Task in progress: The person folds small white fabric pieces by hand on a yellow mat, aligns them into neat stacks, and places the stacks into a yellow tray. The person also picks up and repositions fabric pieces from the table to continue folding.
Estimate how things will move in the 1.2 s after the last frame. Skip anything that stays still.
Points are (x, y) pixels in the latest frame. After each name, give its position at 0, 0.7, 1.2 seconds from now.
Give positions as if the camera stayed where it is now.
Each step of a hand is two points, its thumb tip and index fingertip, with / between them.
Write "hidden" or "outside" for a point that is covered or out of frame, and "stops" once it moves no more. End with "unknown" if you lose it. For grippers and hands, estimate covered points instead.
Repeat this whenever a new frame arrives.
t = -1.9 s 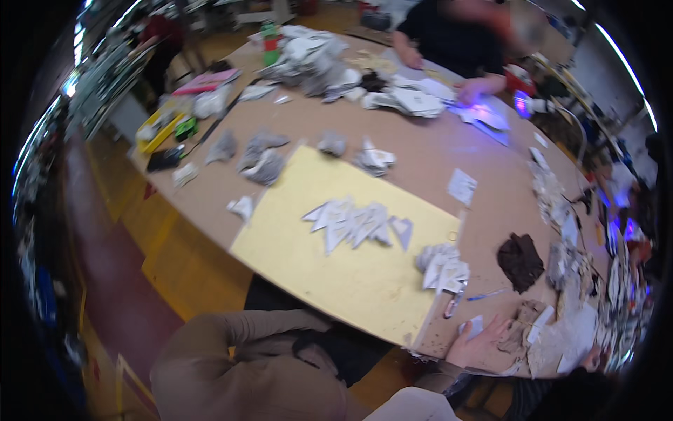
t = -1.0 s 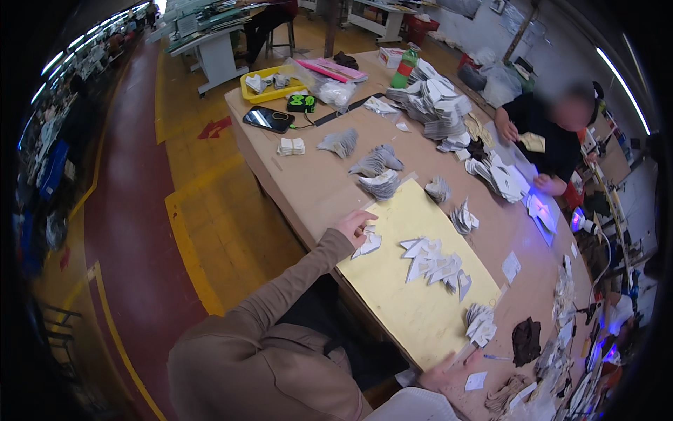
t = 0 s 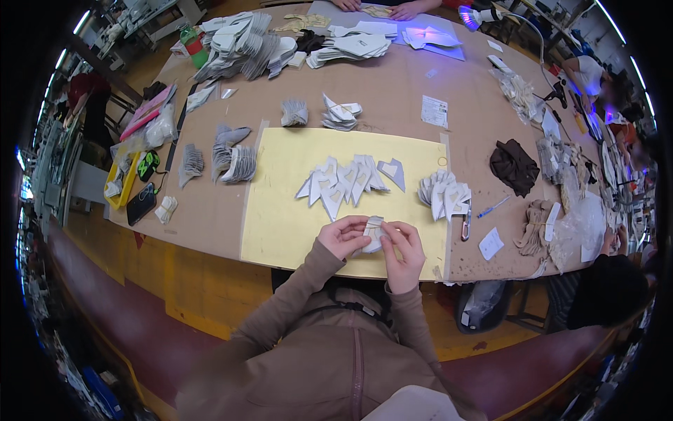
small banded bundle of white fabric pieces: (373, 235) (358, 243) (361, 249)
left hand: (368, 239)/(369, 218) (352, 240)/(356, 226) (359, 247)/(366, 235)
right hand: (383, 238)/(384, 226) (371, 242)/(374, 239) (369, 247)/(373, 242)

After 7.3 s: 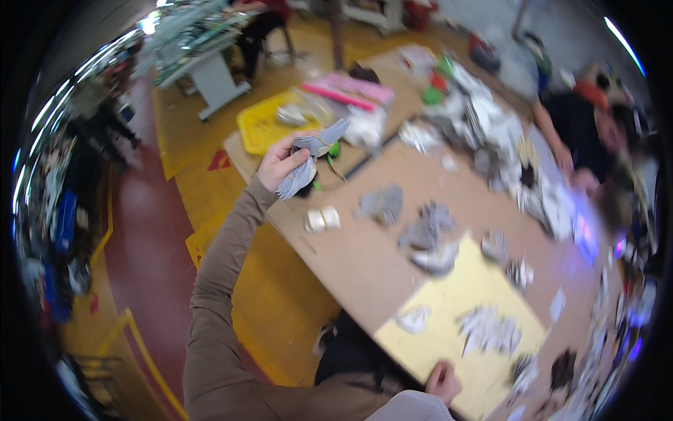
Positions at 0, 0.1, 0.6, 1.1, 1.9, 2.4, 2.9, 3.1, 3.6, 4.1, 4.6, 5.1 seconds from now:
banded bundle of pointed grey-white fabric pieces: (298, 177) (320, 227) (353, 264) (381, 295) (381, 295) (381, 295) (381, 295) (381, 295) (375, 278) (388, 298) stops
thin stack of grey-white fabric pieces: (324, 138) (363, 193) (407, 307) (409, 303) (409, 303) (409, 303) (409, 303) (409, 303) (409, 303) (408, 302) (422, 280) (417, 297)
thick banded bundle of white fabric pieces: (293, 114) (293, 114) (293, 114) (293, 114) (277, 109) (294, 159) (440, 349) stops
left hand: (305, 154)/(314, 137) (338, 206)/(353, 188) (381, 305)/(403, 300) (365, 242)/(376, 220) (273, 100)/(270, 97) (291, 167)/(289, 154) (425, 353)/(436, 347) (419, 338)/(428, 328) (371, 269)/(359, 247) (382, 291)/(377, 274) (405, 282)/(413, 273) (402, 303)/(409, 295)
right hand: (439, 367)/(438, 366) (438, 367)/(439, 365) (437, 363)/(439, 362) (441, 363)/(442, 361) (436, 361)/(439, 361) (433, 359)/(437, 357) (449, 383)/(451, 380) (459, 381)/(460, 378) (449, 373)/(449, 370) stops

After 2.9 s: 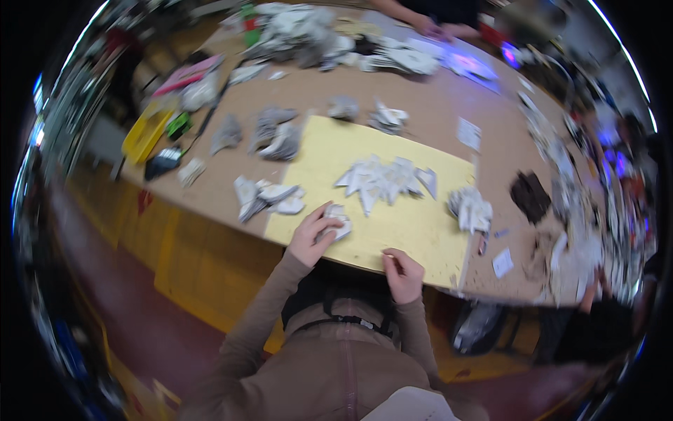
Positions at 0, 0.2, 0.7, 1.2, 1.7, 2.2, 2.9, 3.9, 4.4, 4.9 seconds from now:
thin stack of grey-white fabric pieces: (276, 192) (276, 192) (276, 192) (277, 192) (278, 167) (277, 181) stops
thick banded bundle of white fabric pieces: (336, 221) (329, 220) (329, 220) (329, 220) (329, 220) (329, 220) (338, 214) (359, 236) (366, 240) (345, 228)
left hand: (333, 235)/(339, 224) (310, 221)/(311, 207) (251, 190)/(234, 179) (263, 200)/(252, 189) (276, 182)/(278, 170) (278, 198)/(281, 188) (327, 210)/(348, 206) (359, 240)/(367, 226) (368, 242)/(375, 228) (346, 237)/(346, 210)
right hand: (386, 257)/(386, 252) (397, 251)/(396, 247) (379, 247)/(378, 243) (374, 248)/(375, 245) (377, 243)/(378, 240) (378, 245)/(378, 242) (376, 229)/(377, 214) (376, 237)/(376, 230) (383, 249)/(384, 242) (361, 247)/(363, 229)

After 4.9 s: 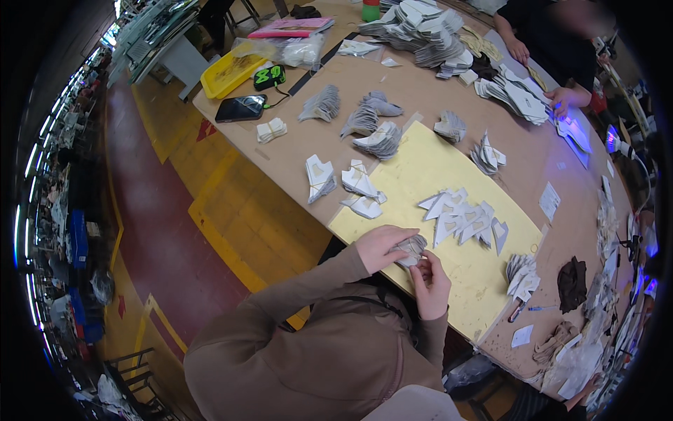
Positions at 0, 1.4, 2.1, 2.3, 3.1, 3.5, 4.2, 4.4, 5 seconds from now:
banded bundle of pointed grey-white fabric pieces: (320, 178) (339, 179) (336, 177) (345, 179) (308, 164) (303, 171) stops
thin stack of grey-white fabric pieces: (359, 181) (359, 181) (359, 181) (359, 181) (359, 181) (367, 184) (422, 256) (443, 279) (446, 288)
thick banded bundle of white fabric pieces: (410, 249) (402, 245) (403, 246) (403, 246) (401, 245) (401, 245) (395, 232) stops
left hand: (406, 256)/(417, 230) (327, 168)/(335, 159) (322, 163)/(339, 159) (337, 173)/(345, 159) (326, 165)/(312, 147) (355, 179)/(344, 171) (411, 248)/(405, 238) (431, 275)/(424, 266) (426, 284)/(426, 273)
right hand: (414, 270)/(423, 254) (409, 268)/(420, 247) (410, 268)/(421, 246) (410, 269)/(421, 247) (409, 267)/(419, 247) (408, 267)/(418, 246) (431, 269)/(436, 256) (441, 277)/(448, 270) (439, 300)/(439, 305)

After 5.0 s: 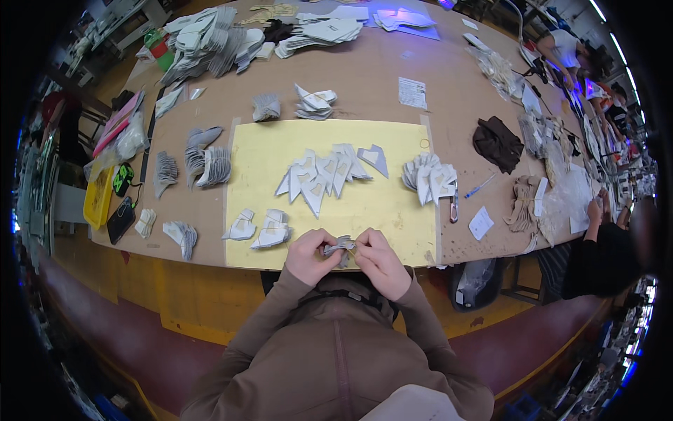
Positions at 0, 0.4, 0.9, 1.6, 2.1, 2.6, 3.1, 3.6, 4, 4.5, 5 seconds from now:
small banded bundle of white fabric pieces: (241, 226) (241, 226) (233, 228) (206, 222) stops
thin stack of grey-white fabric pieces: (342, 249) (344, 251) (294, 218) (289, 230) (292, 235) (324, 249) (319, 242) (323, 252) (326, 240) (325, 248) (319, 251)
thick banded bundle of white fabric pieces: (272, 229) (272, 229) (253, 222) (223, 224) stops
bunch of loose white triangular fabric pieces: (321, 176) (321, 176) (321, 176) (313, 176) (302, 183) stops
single grey-white triangular fabric piece: (373, 159) (373, 159) (373, 159) (373, 159) (373, 159) (373, 159) (373, 159) (373, 159) (373, 159) (368, 155) (331, 240)
left hand: (339, 252)/(332, 243) (337, 243)/(331, 236) (303, 217)/(297, 196) (293, 232)/(292, 215) (301, 237)/(297, 222) (330, 252)/(327, 236) (329, 252)/(326, 226) (332, 255)/(333, 230) (336, 252)/(328, 226) (331, 254)/(329, 230) (333, 257)/(334, 235)
right hand: (357, 259)/(363, 262) (390, 267)/(385, 274) (395, 234)/(413, 181) (339, 180)/(355, 139) (335, 182)/(343, 156) (360, 221)/(357, 199) (334, 245)/(338, 214) (352, 182)/(350, 158) (358, 206)/(350, 192) (365, 180)/(368, 156) (347, 234)/(341, 225)

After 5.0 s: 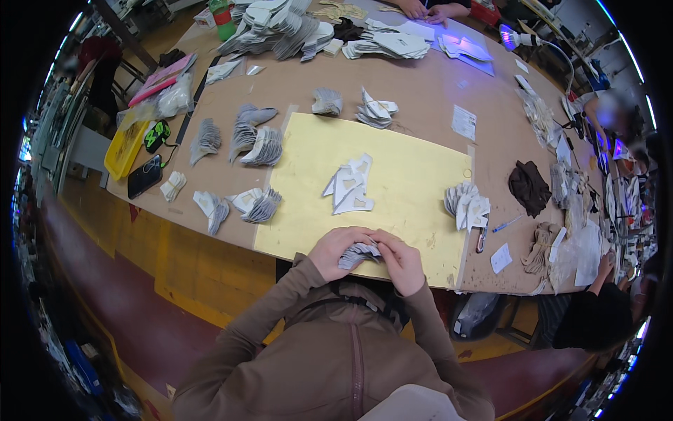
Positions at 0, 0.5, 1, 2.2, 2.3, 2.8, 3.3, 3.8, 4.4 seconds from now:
thin stack of grey-white fabric pieces: (360, 254) (364, 252) (365, 253) (366, 250) (364, 251) (367, 246) (366, 247) (369, 242) (406, 232)
bunch of loose white triangular fabric pieces: (350, 184) (350, 184) (348, 180) (352, 182) (351, 182) (363, 171) (376, 226) (370, 234) (407, 228)
left hand: (362, 262)/(370, 241) (365, 260)/(372, 236) (366, 260)/(372, 235) (361, 262)/(366, 229) (359, 260)/(366, 229) (360, 257)/(368, 228) (359, 258)/(364, 223) (366, 265)/(366, 211) (353, 243)/(350, 230)
right hand: (382, 243)/(378, 233) (370, 206)/(375, 202) (353, 187)/(354, 173) (363, 194)/(367, 180) (352, 183)/(360, 166) (375, 162)/(379, 150) (381, 233)/(378, 205) (358, 257)/(378, 216) (390, 246)/(408, 216)

